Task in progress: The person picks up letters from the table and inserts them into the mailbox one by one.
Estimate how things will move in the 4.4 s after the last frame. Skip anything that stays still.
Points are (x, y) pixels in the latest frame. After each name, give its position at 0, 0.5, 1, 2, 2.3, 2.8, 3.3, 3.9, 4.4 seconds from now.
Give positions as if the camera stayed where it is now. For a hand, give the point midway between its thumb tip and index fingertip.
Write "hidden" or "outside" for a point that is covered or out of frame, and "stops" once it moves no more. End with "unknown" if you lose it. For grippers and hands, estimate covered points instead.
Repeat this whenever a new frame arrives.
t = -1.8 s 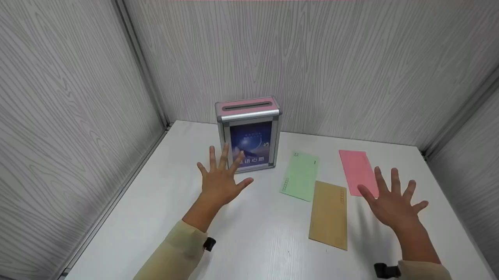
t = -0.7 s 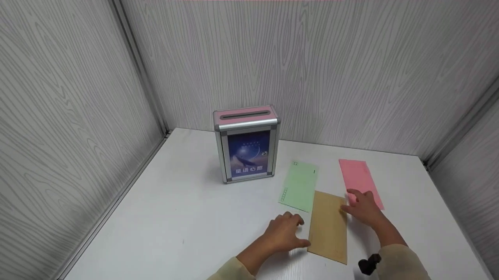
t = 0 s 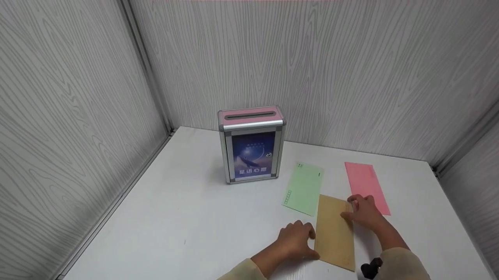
brown envelope: (335, 232) (335, 231) (335, 232) (337, 230) (340, 231) (336, 222) (326, 206) (304, 210) (287, 199)
left hand: (313, 244) (313, 245) (313, 245) (311, 245) (311, 246) (305, 239) (299, 226) (282, 198) (270, 182)
right hand: (341, 204) (341, 204) (342, 205) (350, 194) (354, 191) (354, 180) (344, 176) (317, 186) (306, 180)

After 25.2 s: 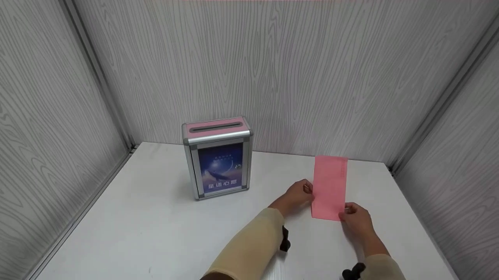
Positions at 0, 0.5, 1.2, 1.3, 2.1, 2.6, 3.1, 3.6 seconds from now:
pink envelope: (329, 188) (325, 187) (302, 197) (298, 198) (276, 203) (261, 208) (250, 198) (240, 176)
left hand: (309, 191) (304, 187) (282, 197) (278, 199) (254, 201) (241, 191) (230, 185) (217, 163)
right hand: (337, 206) (329, 210) (305, 212) (302, 209) (283, 199) (269, 204) (267, 180) (261, 160)

